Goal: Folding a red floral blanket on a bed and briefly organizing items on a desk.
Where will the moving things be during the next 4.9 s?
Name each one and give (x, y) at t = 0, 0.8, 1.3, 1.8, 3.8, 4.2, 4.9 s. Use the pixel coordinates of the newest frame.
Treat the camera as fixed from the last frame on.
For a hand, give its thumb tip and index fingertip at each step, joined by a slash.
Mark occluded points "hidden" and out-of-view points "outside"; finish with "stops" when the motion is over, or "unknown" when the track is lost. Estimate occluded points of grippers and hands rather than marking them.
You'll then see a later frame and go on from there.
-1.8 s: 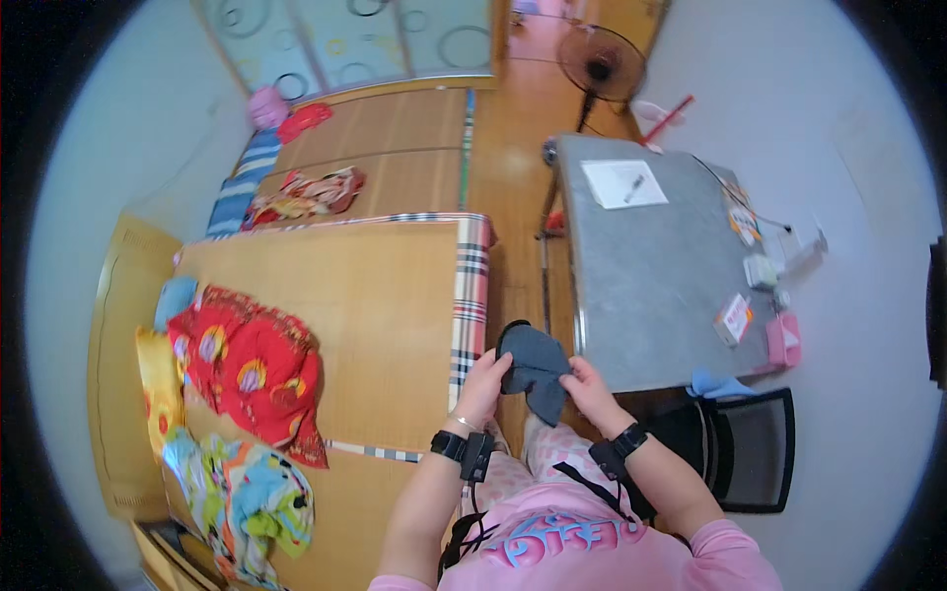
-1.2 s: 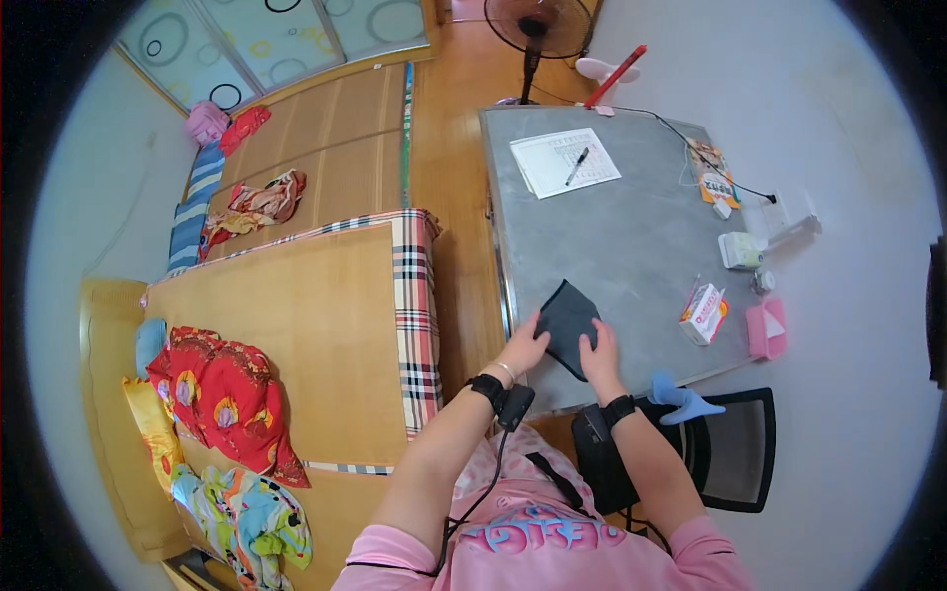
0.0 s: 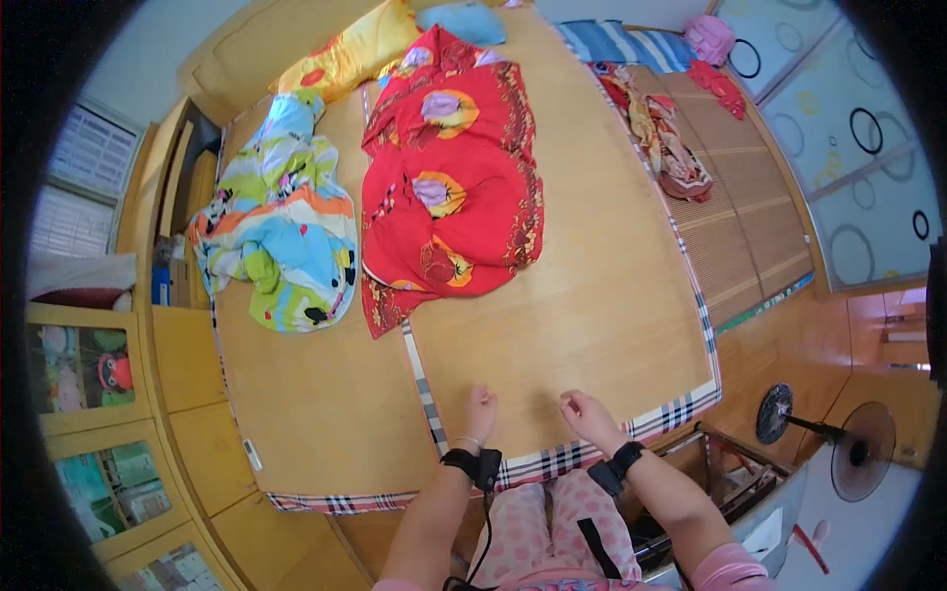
red floral blanket: (448, 177) (457, 219) (495, 251) (526, 259) (519, 265) (522, 261) (516, 284)
left hand: (492, 394)/(487, 388) (493, 333)/(475, 323) (511, 350)/(495, 341) (600, 437)/(598, 432) (516, 345)/(513, 347) (495, 342)/(500, 347) (500, 446)/(512, 440)
right hand: (564, 406)/(565, 398) (521, 270)/(516, 262) (626, 381)/(623, 376) (616, 409)/(639, 375) (629, 410)/(627, 401) (635, 431)/(634, 421) (531, 466)/(525, 421)

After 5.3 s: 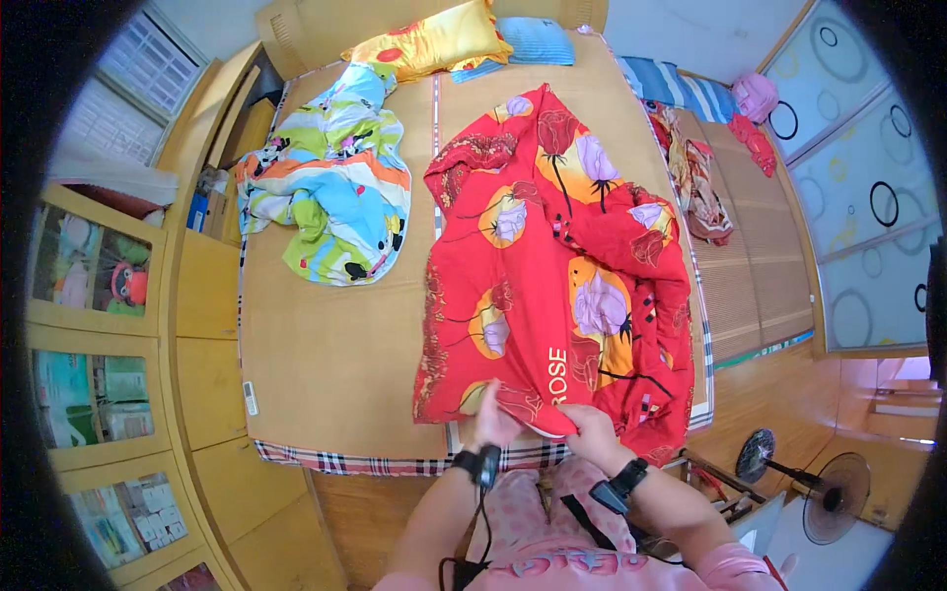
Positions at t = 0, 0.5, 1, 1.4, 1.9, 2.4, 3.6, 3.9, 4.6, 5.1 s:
red floral blanket: (550, 281) (560, 318) (594, 324) (600, 329) (646, 343) (629, 346) (402, 366) (457, 359) (582, 342) (603, 339)
left hand: (503, 380)/(526, 377) (485, 380)/(488, 353) (573, 423)/(559, 402) (538, 412)/(532, 387) (660, 460)/(685, 447) (626, 512)/(652, 502) (271, 426)/(270, 410) (372, 411)/(367, 395) (605, 451)/(596, 424) (555, 392)/(551, 385)
right hand: (567, 431)/(559, 406) (583, 493)/(577, 459) (592, 462)/(591, 439) (592, 503)/(584, 475) (686, 423)/(678, 409) (624, 441)/(636, 381) (281, 413)/(283, 382) (493, 433)/(502, 422) (650, 479)/(650, 481) (665, 400)/(668, 387)

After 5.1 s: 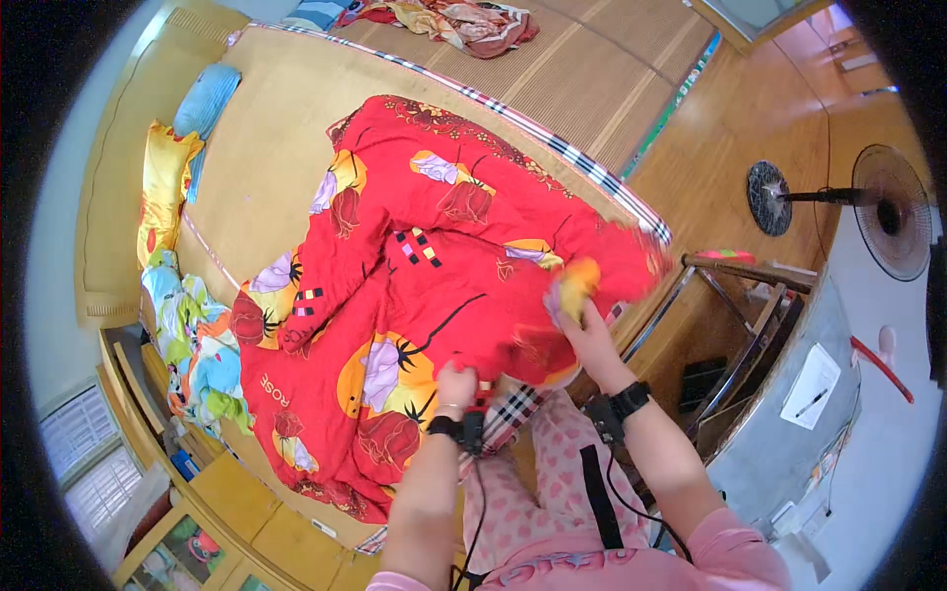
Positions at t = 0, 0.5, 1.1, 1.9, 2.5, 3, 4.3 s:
red floral blanket: (429, 303) (408, 299) (383, 330) (332, 432) (316, 499) (330, 478) (368, 370)
left hand: (449, 376)/(445, 368) (439, 360)/(426, 352) (455, 389)/(485, 388) (374, 486)/(374, 470) (379, 552)/(371, 533) (450, 573)/(452, 564) (552, 429)/(518, 375)
right hand: (542, 315)/(542, 290) (544, 301)/(544, 300) (523, 306)/(519, 286) (473, 399)/(456, 383) (401, 565)/(395, 540) (360, 465)/(380, 412) (623, 179)/(621, 147)

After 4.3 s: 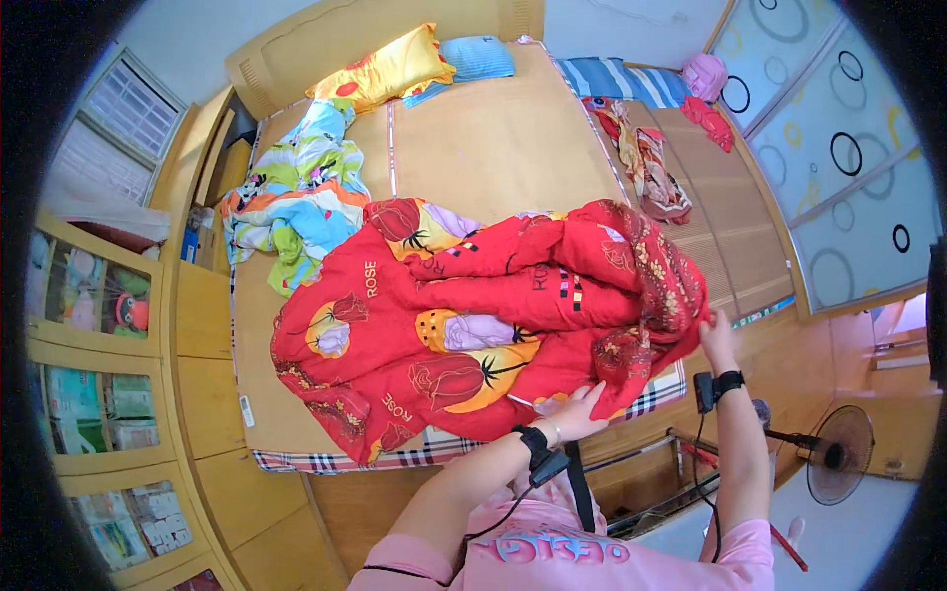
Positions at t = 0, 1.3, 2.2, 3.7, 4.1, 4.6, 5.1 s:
red floral blanket: (488, 322) (376, 330) (345, 319) (341, 359) (335, 353) (385, 368) (395, 359)
left hand: (599, 422)/(593, 383) (304, 377)/(293, 375) (383, 434)/(383, 434) (241, 391)/(220, 387) (360, 418)/(355, 389) (341, 443)/(346, 434) (390, 363)/(386, 365)
right hand: (697, 321)/(704, 307) (378, 407)/(379, 390) (343, 354)/(331, 322) (329, 397)/(340, 384) (409, 360)/(399, 337) (428, 404)/(443, 376) (469, 328)/(450, 313)

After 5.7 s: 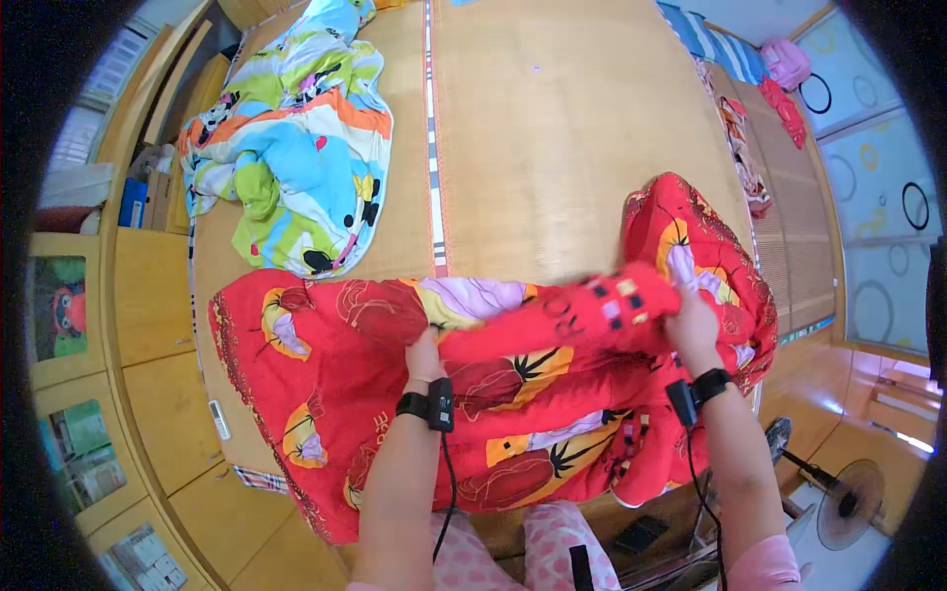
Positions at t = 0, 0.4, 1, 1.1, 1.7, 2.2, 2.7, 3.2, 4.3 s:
red floral blanket: (496, 377) (471, 332) (460, 323) (466, 322) (470, 305) (472, 302) (495, 301) stops
left hand: (427, 328)/(422, 328) (496, 288)/(481, 269) (471, 289)/(422, 257) (476, 276)/(422, 250) (476, 274)/(412, 245) (421, 144)/(398, 129) (397, 111)/(379, 101) (399, 117)/(381, 109) (387, 121)/(371, 111)
right hand: (664, 314)/(671, 291) (610, 294)/(621, 255) (551, 279)/(573, 233) (548, 273)/(571, 230) (556, 252)/(582, 218) (566, 261)/(585, 235) (586, 283)/(602, 271) (381, 58)/(371, 45) (468, 87)/(477, 67)

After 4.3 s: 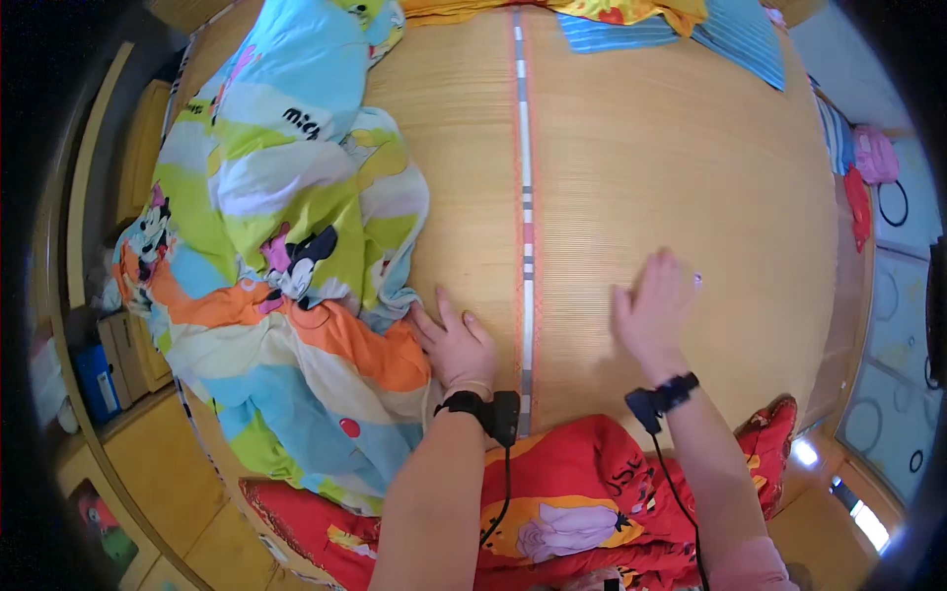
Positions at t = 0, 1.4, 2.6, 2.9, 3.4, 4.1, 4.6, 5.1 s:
left hand: (467, 317)/(438, 290) (475, 322)/(436, 299) (539, 253)/(505, 226) (575, 203)/(544, 169) (579, 218)/(546, 182) (578, 216)/(546, 179) (581, 209)/(547, 176) (588, 210)/(554, 178)
right hand: (608, 289)/(631, 251) (514, 99)/(533, 60) (694, 288)/(728, 271) (687, 292)/(726, 273) (748, 110)/(763, 105) (694, 99)/(705, 81) (661, 243)/(641, 210) (534, 91)/(523, 59)

